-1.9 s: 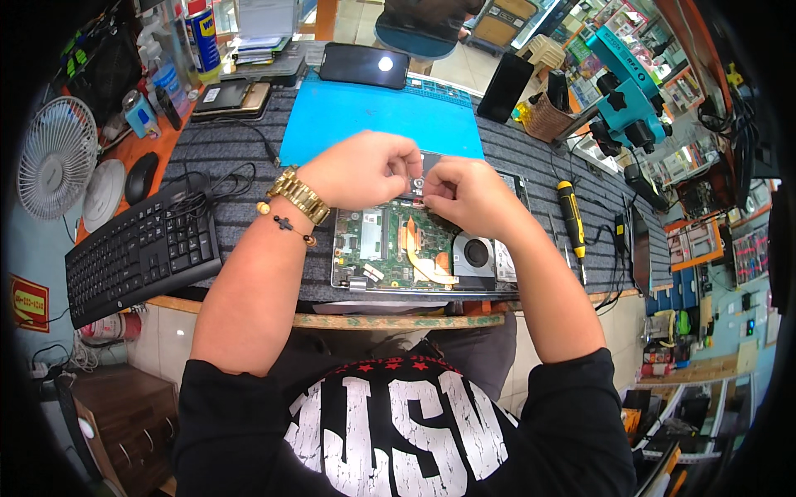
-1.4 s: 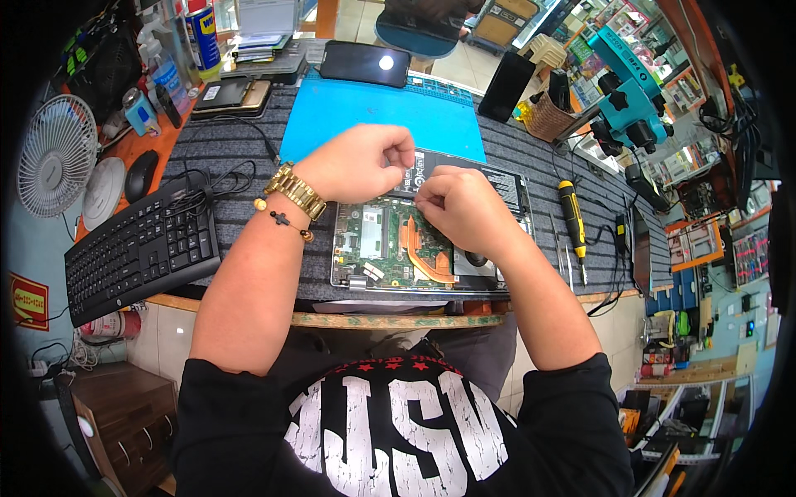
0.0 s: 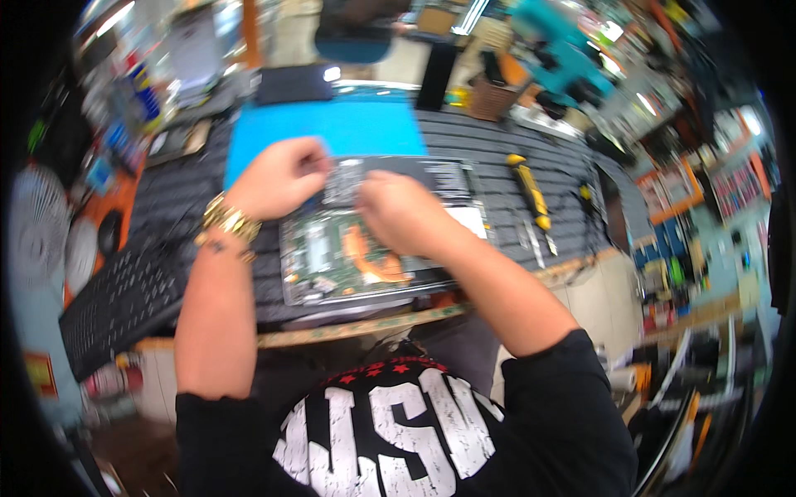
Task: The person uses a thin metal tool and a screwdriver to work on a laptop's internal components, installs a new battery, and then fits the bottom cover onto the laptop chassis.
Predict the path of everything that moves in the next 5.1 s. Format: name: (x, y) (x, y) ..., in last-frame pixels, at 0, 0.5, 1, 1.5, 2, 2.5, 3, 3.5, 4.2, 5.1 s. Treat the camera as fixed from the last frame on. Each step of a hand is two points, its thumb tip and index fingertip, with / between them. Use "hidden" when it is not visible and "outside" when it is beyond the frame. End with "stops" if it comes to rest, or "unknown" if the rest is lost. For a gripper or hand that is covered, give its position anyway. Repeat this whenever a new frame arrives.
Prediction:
black display panel: hidden (639, 218) (608, 204) (620, 206) (646, 231) (627, 385) outside outside hidden hidden
silver laptop bottom cover: hidden (614, 203) (614, 203) (614, 203) (614, 203) (614, 203) (614, 203) (614, 203) (611, 205) (620, 231)
left hand: (322, 178)/(322, 175) (266, 133)/(265, 134) (225, 275)/(223, 269) (222, 285)/(221, 281) (227, 276)/(221, 272) (254, 272)/(240, 267) (270, 277)/(251, 266) (268, 282)/(254, 272) (245, 286)/(242, 277) (251, 264)/(259, 253)
right hand: (368, 208)/(367, 208) (598, 234)/(598, 230) (622, 244)/(616, 247) (642, 245)/(640, 241) (646, 270)/(648, 266) (619, 430)/(619, 427) outside outside (616, 237)/(606, 248) (657, 306)/(653, 288)

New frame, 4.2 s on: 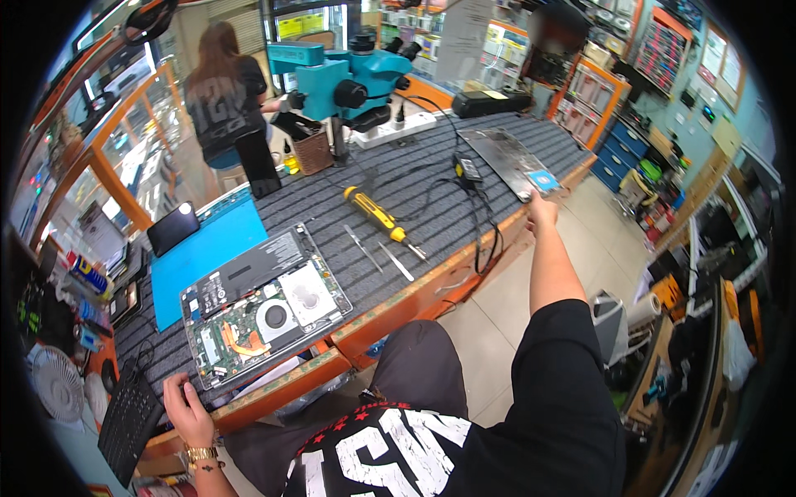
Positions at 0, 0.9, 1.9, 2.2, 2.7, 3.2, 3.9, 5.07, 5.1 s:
silver laptop bottom cover: (511, 163) (504, 190) (252, 279) (255, 294) (259, 297) (260, 300) (256, 307) (248, 303) (247, 301)
left hand: (187, 387)/(186, 381) (174, 370)/(179, 362) (165, 334)/(161, 310) (184, 340)/(180, 319) (190, 340)/(189, 319) (188, 342)/(188, 321) (189, 350)/(181, 324) (190, 356)/(175, 321) (190, 356)/(175, 321)
right hand: (535, 190)/(532, 206) (598, 240)/(582, 223) (326, 224)/(312, 200) (328, 234)/(309, 220) (332, 239)/(314, 226) (332, 239)/(317, 227) (321, 257)/(316, 230) (328, 253)/(325, 223) (329, 253)/(325, 223)

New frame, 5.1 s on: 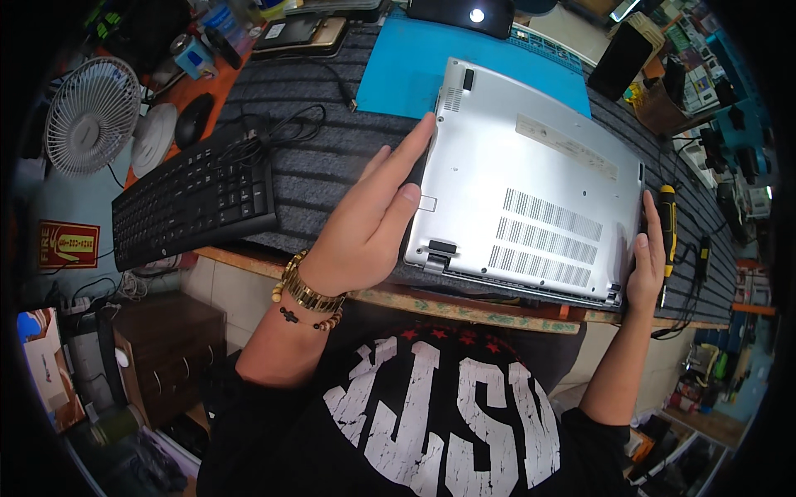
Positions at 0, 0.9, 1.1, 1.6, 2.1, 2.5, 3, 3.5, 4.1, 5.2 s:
silver laptop bottom cover: (542, 190) (538, 192) (533, 195) (537, 204) (544, 208) (545, 209) (537, 204) (532, 203) (540, 206) (530, 195)
left hand: (413, 193)/(427, 124) (422, 186)/(432, 125) (431, 191)/(431, 131) (444, 208)/(438, 148) (485, 223)/(481, 159) (523, 252)/(504, 163) (572, 267)/(574, 201) (587, 268)/(594, 214) (523, 254)/(495, 167) (507, 220)/(467, 104)
right hand: (642, 235)/(648, 197) (640, 233)/(646, 196) (637, 234)/(644, 197) (621, 242)/(634, 208) (640, 234)/(645, 207) (637, 236)/(642, 206) (625, 231)/(639, 203) (616, 238)/(641, 210) (561, 258)/(616, 216) (571, 227)/(621, 178)

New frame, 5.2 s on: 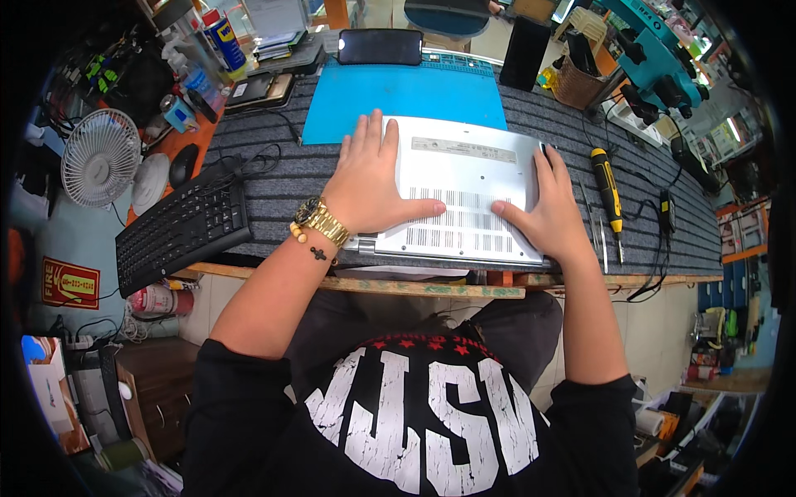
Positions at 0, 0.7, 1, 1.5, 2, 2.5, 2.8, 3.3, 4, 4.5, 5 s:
silver laptop: (453, 189) (453, 189) (453, 189) (453, 189) (453, 189) (453, 189) (453, 189) (457, 187) (492, 215) stops
silver laptop bottom cover: (453, 186) (457, 188) (456, 187) (457, 189) (459, 187) (457, 189) (457, 185) (462, 183) (497, 211) stops
left hand: (435, 210)/(387, 125) (452, 161)/(438, 119) (445, 163)/(434, 116) (430, 172)/(389, 112) (415, 189)/(381, 142) (374, 160)/(367, 135) (374, 163)/(362, 136) (367, 202)/(360, 173) (399, 240)/(414, 262) (414, 258)/(434, 243) (430, 302)/(433, 235)
right hand: (498, 207)/(541, 154) (479, 176)/(498, 130) (460, 166)/(462, 125) (513, 153)/(520, 129) (531, 150)/(536, 133) (539, 189)/(559, 165) (539, 187)/(560, 165) (551, 187)/(568, 181) (564, 198)/(562, 188) stops

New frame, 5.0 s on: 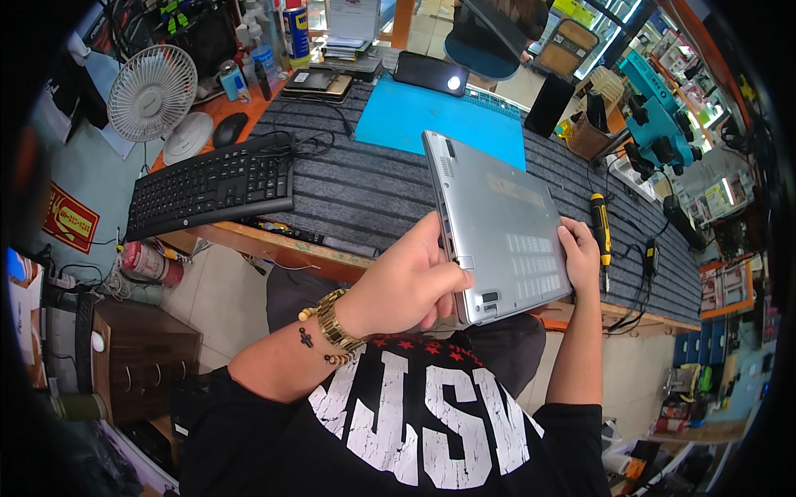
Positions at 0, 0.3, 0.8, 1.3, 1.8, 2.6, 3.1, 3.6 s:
silver laptop: (507, 227) (510, 227) (507, 229) (514, 215) (518, 199) (547, 235) (510, 214) (488, 197)
silver laptop bottom cover: (511, 226) (514, 226) (510, 228) (515, 214) (515, 202) (537, 246) (505, 216) (488, 194)
left hand: (465, 277)/(467, 230) (475, 288)/(476, 228) (488, 316)/(480, 226) (449, 295)/(458, 214) (405, 223)/(412, 178) (407, 191)/(417, 169) (373, 166)/(384, 159) (389, 170)/(394, 182)
right hand: (564, 230)/(563, 222) (564, 231)/(562, 223) (565, 229)/(563, 223) (578, 217)/(569, 219) (615, 242)/(605, 228) (629, 281)/(617, 257) (597, 262)/(590, 241) (566, 243)/(555, 242)

